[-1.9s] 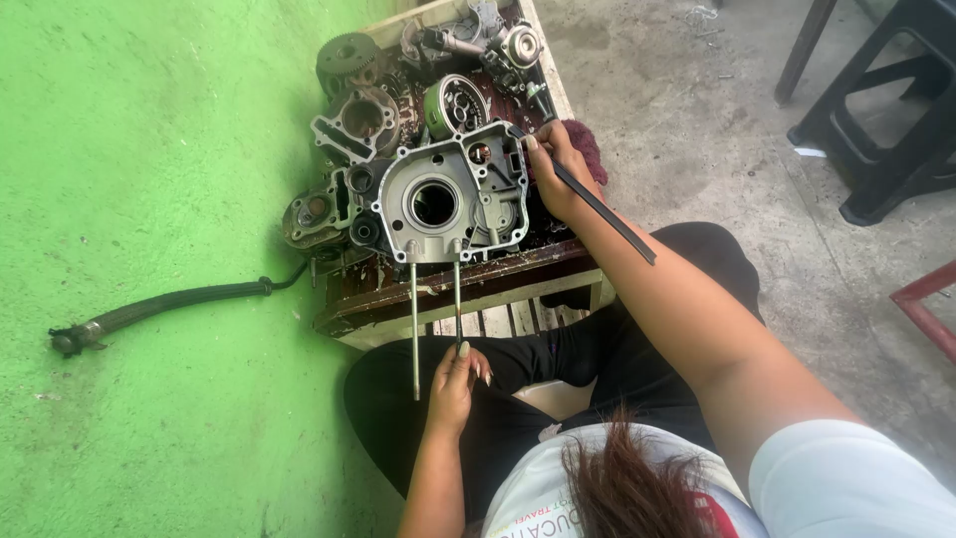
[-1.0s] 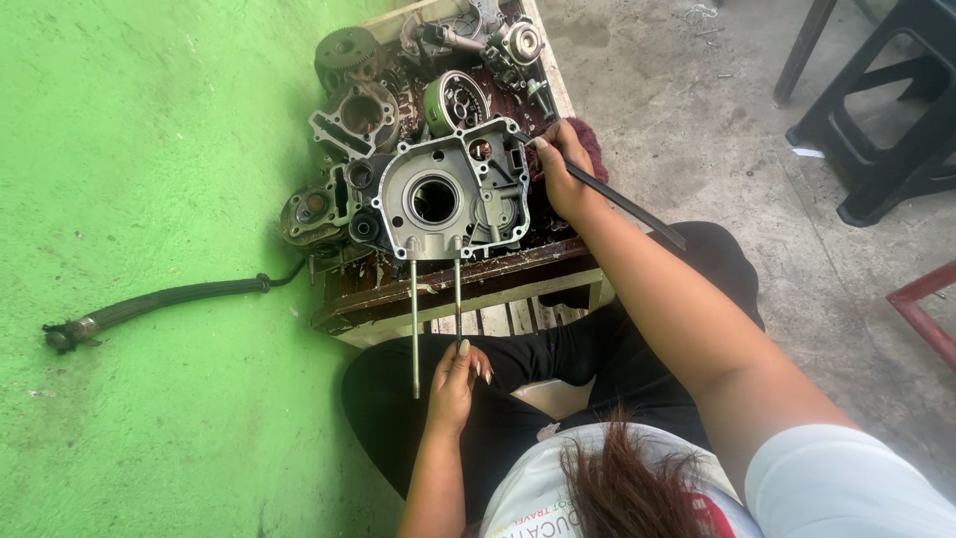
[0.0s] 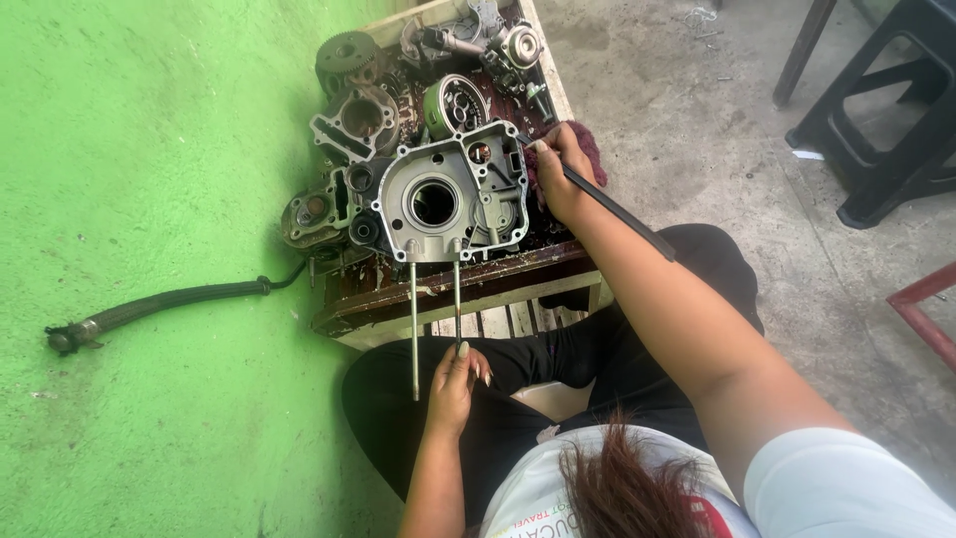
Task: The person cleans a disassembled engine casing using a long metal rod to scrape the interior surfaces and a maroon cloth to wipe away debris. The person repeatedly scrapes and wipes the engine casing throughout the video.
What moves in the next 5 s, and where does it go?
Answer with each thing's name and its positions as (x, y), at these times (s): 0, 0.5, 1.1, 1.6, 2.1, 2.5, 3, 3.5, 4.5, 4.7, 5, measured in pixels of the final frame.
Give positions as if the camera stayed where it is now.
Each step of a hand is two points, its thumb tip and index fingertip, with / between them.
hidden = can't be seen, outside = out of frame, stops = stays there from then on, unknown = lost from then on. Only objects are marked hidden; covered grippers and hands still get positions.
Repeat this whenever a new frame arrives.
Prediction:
long dark flat metal rod: (600, 199) (588, 213) (595, 216) (590, 212) (584, 209) (587, 212) (579, 214) (590, 225) (613, 173) (603, 190) (558, 259)
right hand: (545, 144)/(537, 152) (541, 157)/(543, 161) (549, 161)/(550, 165) (537, 155)/(538, 158) (525, 149)/(528, 152) (530, 153)/(532, 156) (524, 154)/(527, 154) (536, 166)/(537, 165) (558, 147)/(542, 162) (567, 146)/(563, 153) (513, 198)/(527, 169)

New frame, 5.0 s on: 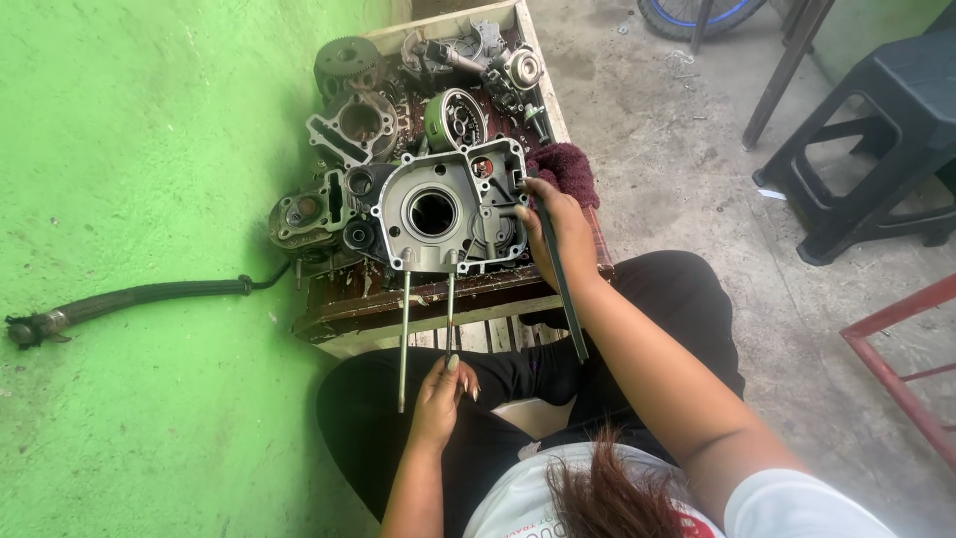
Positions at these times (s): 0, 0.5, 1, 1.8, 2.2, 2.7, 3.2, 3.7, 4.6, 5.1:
long dark flat metal rod: (557, 271) (561, 285) (553, 290) (576, 278) (572, 282) (560, 285) (566, 282) (600, 207) (601, 223) (598, 222)
right hand: (515, 208)/(529, 180) (520, 221)/(524, 203) (515, 227)/(536, 204) (534, 220)/(527, 202) (536, 222)/(529, 204) (530, 225)/(520, 205) (535, 219)/(519, 209) (551, 152)/(532, 165) (555, 163)/(537, 176) (555, 166)/(531, 179)

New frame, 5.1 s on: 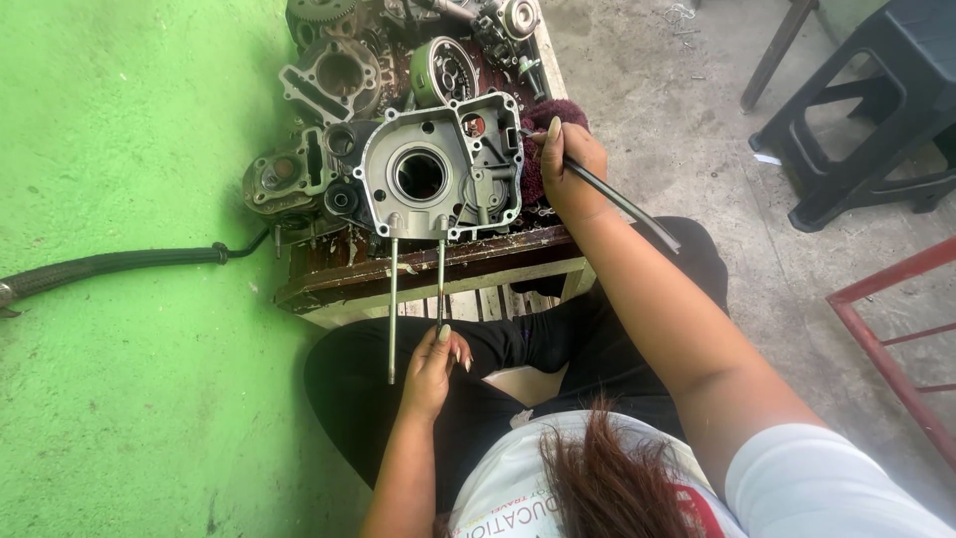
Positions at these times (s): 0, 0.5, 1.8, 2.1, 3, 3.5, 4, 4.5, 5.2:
long dark flat metal rod: (603, 188) (599, 192) (583, 201) (579, 197) (593, 193) (580, 193) stops
right hand: (558, 125)/(532, 141) (551, 128)/(529, 143) (541, 129)/(524, 139) (542, 128)/(525, 136) (547, 124)/(529, 135) (539, 121)/(521, 128) stops

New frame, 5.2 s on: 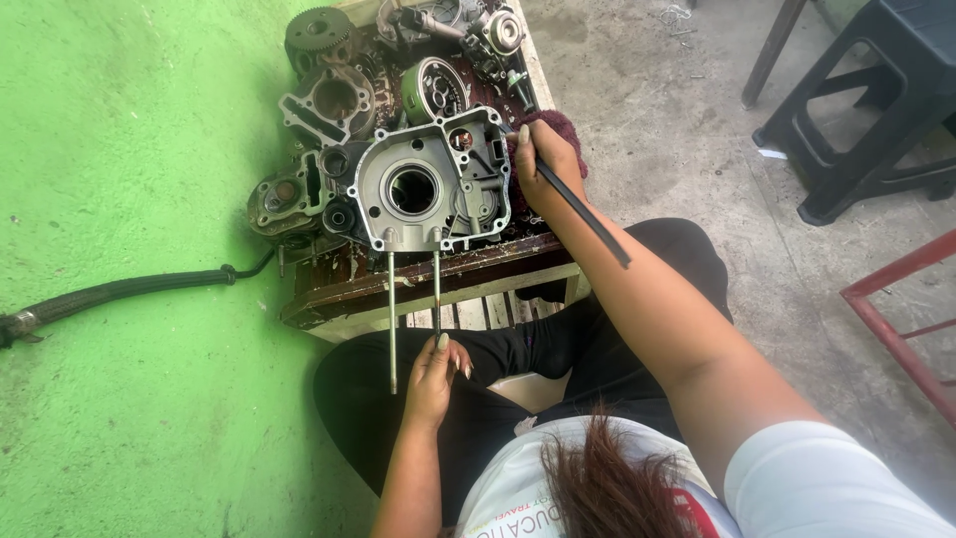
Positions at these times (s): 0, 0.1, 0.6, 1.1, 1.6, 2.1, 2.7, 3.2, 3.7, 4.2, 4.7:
long dark flat metal rod: (572, 200) (580, 199) (583, 198) (578, 199) (570, 188) (575, 189) (548, 62) (534, 66) (530, 62) (537, 60) (526, 44)
right hand: (525, 132)/(514, 145) (529, 136)/(516, 148) (533, 134)/(519, 149) (532, 127)/(520, 149) (537, 125)/(543, 122) (511, 151)/(522, 147) (519, 97)/(520, 100) (506, 110)/(512, 114) (506, 109)/(510, 114) (506, 105)/(509, 112) (499, 110)/(511, 114)

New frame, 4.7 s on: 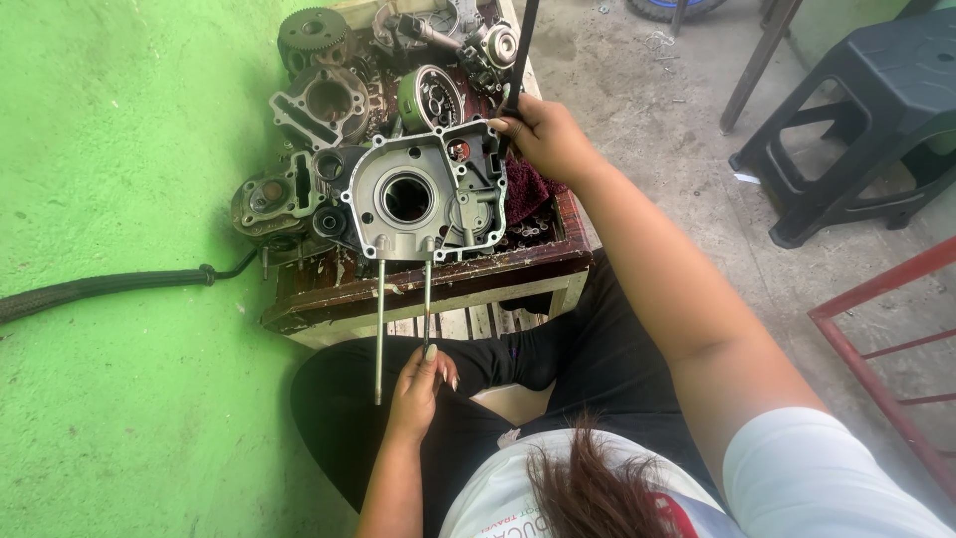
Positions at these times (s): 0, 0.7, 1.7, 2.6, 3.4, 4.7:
long dark flat metal rod: (521, 60) (548, 63) (613, 102) (612, 78) (559, 50) (542, 61)
right hand: (493, 124)/(505, 128) (510, 116)/(506, 119) (558, 116)/(553, 135) (542, 127)/(538, 128) (511, 116)/(509, 121) (501, 128)/(504, 131)

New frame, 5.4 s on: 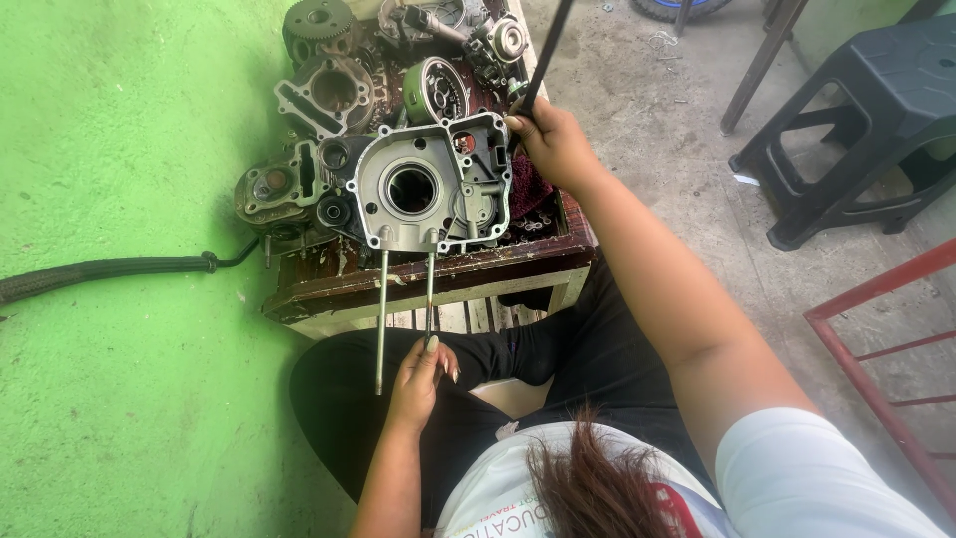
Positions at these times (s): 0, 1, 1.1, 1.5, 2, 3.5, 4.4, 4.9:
long dark flat metal rod: (542, 63) (549, 71) (539, 73) (530, 75) (578, 88) (630, 109) (542, 223) (532, 216)
right hand: (509, 119)/(510, 122) (510, 124)/(512, 130) (510, 124)/(514, 128) (508, 132)/(516, 134) (526, 127)/(524, 131) (545, 128)/(542, 129) (515, 168)/(514, 158) (508, 164)/(505, 148)

